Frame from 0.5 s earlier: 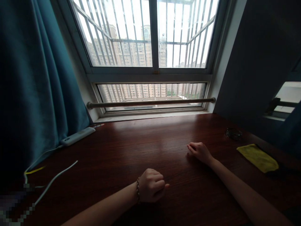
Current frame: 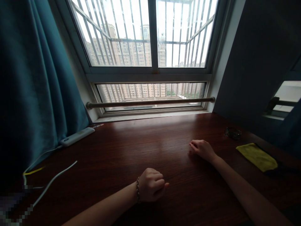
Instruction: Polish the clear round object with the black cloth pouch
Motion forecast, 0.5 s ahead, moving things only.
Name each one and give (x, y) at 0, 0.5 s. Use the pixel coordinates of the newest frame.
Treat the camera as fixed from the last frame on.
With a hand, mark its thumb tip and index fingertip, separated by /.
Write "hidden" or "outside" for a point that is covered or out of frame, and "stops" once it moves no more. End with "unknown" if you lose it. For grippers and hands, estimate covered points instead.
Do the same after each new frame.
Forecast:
yellow and dark gray cloth: (257, 157) (243, 151)
right hand: (192, 143)/(194, 147) (234, 161)/(227, 157)

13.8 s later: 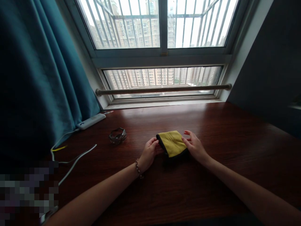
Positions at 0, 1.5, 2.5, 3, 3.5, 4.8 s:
yellow and dark gray cloth: (172, 144) (164, 144) (173, 192) (165, 162) (166, 160) (144, 168)
left hand: (161, 141)/(161, 141) (163, 143)/(163, 134) (139, 220)/(150, 216) (145, 153)/(142, 144) (166, 168)/(166, 149) (144, 137)/(141, 132)
right hand: (182, 138)/(184, 132) (169, 125)/(167, 125) (216, 202)/(208, 202) (184, 142)/(182, 137) (172, 160)/(170, 146) (154, 168)/(145, 162)

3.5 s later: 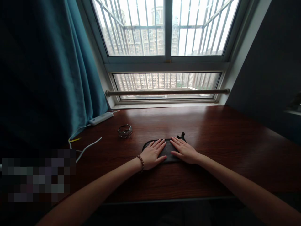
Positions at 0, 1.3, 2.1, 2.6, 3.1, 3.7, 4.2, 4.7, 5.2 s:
yellow and dark gray cloth: (166, 151) (149, 153) (154, 154) (151, 153) (119, 149) (120, 140) stops
left hand: (167, 158)/(167, 144) (148, 132)/(146, 128) (165, 157)/(163, 140) (168, 164)/(165, 145) (128, 149)/(132, 141) (130, 140)/(133, 133) (153, 141)/(154, 125) (179, 149)/(184, 149) (179, 145)/(182, 146)
right hand: (172, 152)/(170, 141) (157, 156)/(149, 150) (167, 136)/(164, 129) (166, 138)/(163, 131) (164, 139)/(162, 133) (162, 143)/(160, 136) (161, 145)/(160, 129) (167, 154)/(161, 145) (166, 151)/(161, 143)

